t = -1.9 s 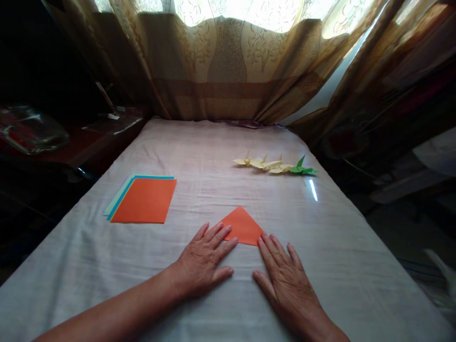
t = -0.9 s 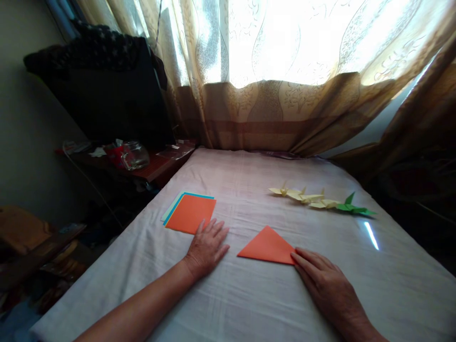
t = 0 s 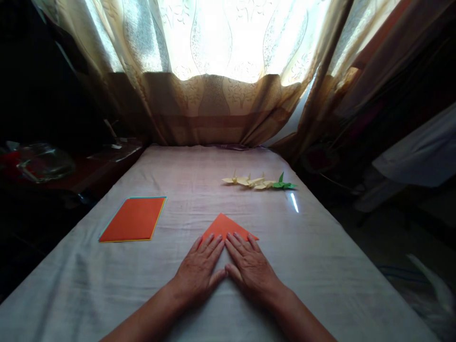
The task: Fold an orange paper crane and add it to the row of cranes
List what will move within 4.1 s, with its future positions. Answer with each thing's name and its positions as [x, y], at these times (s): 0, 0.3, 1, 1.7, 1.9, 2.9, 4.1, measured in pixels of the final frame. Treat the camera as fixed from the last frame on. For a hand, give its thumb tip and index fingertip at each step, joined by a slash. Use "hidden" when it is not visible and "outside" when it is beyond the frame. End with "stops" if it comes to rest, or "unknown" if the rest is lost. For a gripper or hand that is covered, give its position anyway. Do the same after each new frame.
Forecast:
creased orange paper sheet: [225, 229] [225, 232] [222, 232] [231, 237] [229, 237] [223, 257] [229, 266]
left hand: [226, 274]/[227, 245] [210, 277]/[213, 247] [207, 241]/[204, 234] [213, 258]/[223, 252] [212, 256]/[224, 254] [202, 269]/[212, 266] [208, 272]/[220, 267]
right hand: [228, 267]/[223, 242] [246, 266]/[244, 241] [245, 240]/[244, 228] [247, 242]/[244, 221] [240, 248]/[228, 231] [252, 261]/[244, 260] [252, 269]/[241, 260]

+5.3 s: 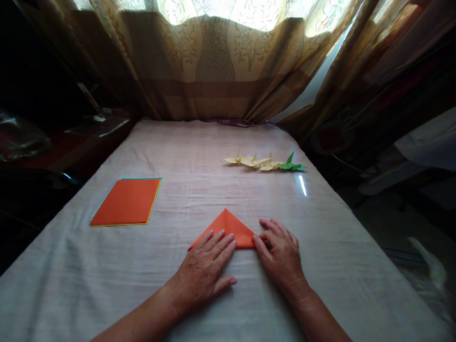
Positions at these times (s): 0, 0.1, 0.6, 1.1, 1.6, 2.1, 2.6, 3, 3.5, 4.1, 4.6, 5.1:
left hand: [234, 280]/[239, 244] [234, 280]/[238, 243] [235, 281]/[238, 243] [235, 281]/[236, 244] [234, 277]/[237, 242] [233, 277]/[235, 243] [233, 277]/[236, 243] [245, 279]/[244, 245] [206, 287]/[206, 248] [194, 293]/[199, 250] [149, 224]/[143, 212] [132, 218]/[135, 212]
right hand: [256, 235]/[257, 242] [256, 235]/[257, 242] [255, 235]/[258, 242] [255, 235]/[259, 242] [275, 232]/[268, 228] [241, 260]/[234, 240] [257, 273]/[254, 242] [261, 271]/[257, 243] [261, 271]/[258, 243] [200, 284]/[196, 247] [237, 263]/[236, 236] [238, 264]/[235, 236]

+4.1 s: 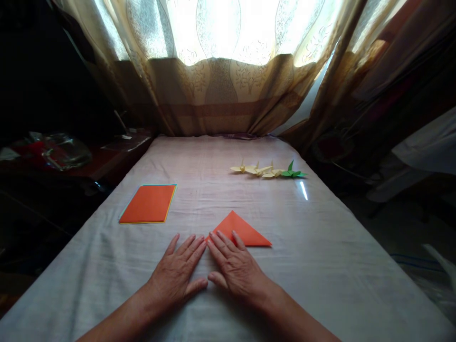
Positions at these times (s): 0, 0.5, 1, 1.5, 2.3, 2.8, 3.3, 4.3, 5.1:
creased orange paper sheet: [235, 233] [230, 234] [230, 234] [230, 234] [230, 234] [230, 234] [230, 234] [233, 230] [227, 242]
left hand: [206, 284]/[209, 247] [167, 224]/[162, 214] [153, 218]/[155, 213] [160, 207]/[156, 202] [156, 214]/[154, 213] [152, 219]/[162, 211] [156, 225]/[159, 215] [220, 240]/[216, 224] [215, 265]/[226, 248]
right hand: [212, 276]/[207, 243] [245, 262]/[243, 237] [245, 263]/[242, 237] [245, 263]/[242, 239] [246, 264]/[242, 241] [246, 264]/[243, 240] [245, 260]/[241, 238] [256, 242]/[256, 233] [254, 259]/[248, 265]

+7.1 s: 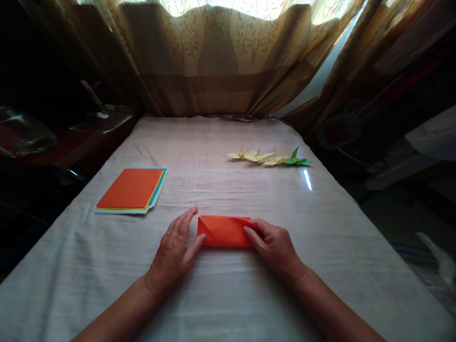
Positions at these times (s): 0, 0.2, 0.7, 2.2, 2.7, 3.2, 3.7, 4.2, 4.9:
left hand: [201, 236]/[202, 213] [228, 262]/[238, 237] [242, 281]/[245, 239] [240, 278]/[243, 238] [240, 275]/[244, 239] [239, 269]/[241, 241] [238, 271]/[238, 248] [233, 273]/[239, 247] [195, 273]/[205, 248]
right hand: [248, 227]/[246, 232] [245, 225]/[244, 231] [246, 222]/[244, 221] [248, 221]/[248, 211] [250, 234]/[243, 224] [248, 250]/[242, 236] [255, 259]/[250, 246] [250, 264]/[244, 247] [249, 264]/[244, 247]

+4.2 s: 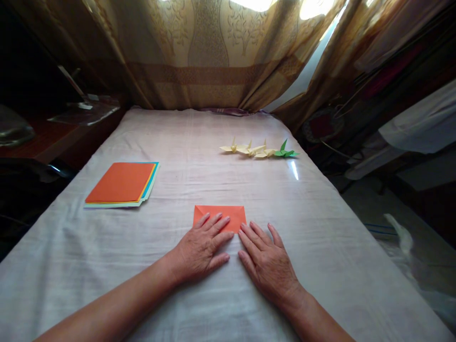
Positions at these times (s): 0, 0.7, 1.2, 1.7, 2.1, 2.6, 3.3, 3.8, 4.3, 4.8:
creased orange paper sheet: [220, 219] [220, 219] [221, 218] [219, 219] [220, 219] [219, 219] [225, 227] [234, 234] [239, 234] [237, 230]
left hand: [226, 258]/[232, 235] [191, 260]/[200, 237] [186, 259]/[196, 236] [193, 258]/[196, 235] [239, 275]/[234, 232] [193, 243]/[196, 224] [217, 220]/[221, 209] [218, 218]/[220, 225] [228, 222]/[227, 228] [228, 238]/[230, 242]
right hand: [242, 249]/[237, 233] [242, 249]/[237, 233] [204, 257]/[205, 230] [239, 255]/[237, 231] [239, 255]/[237, 231] [242, 248]/[238, 230] [251, 244]/[245, 223] [256, 238]/[265, 214] [256, 243]/[244, 229] [267, 232]/[262, 225]

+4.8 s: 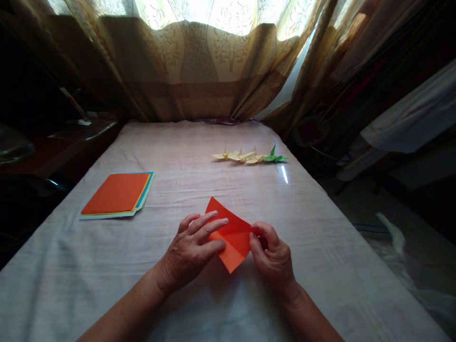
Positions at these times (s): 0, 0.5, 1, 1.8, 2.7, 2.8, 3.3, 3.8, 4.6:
creased orange paper sheet: [227, 235] [217, 240] [215, 234] [214, 228] stops
left hand: [217, 242]/[220, 247] [188, 254]/[200, 255] [188, 248]/[195, 241] [228, 267]/[228, 237] [227, 267]/[228, 236] [227, 267]/[228, 236] [228, 265]/[227, 236] [228, 265]/[231, 241] [205, 268]/[212, 245]
right hand: [255, 235]/[250, 229] [254, 246]/[240, 236] [239, 243]/[232, 243] [238, 230]/[237, 216] [239, 230]/[236, 219] [239, 230]/[236, 220] [233, 245]/[225, 237] [242, 253]/[235, 241] [235, 254]/[231, 240]

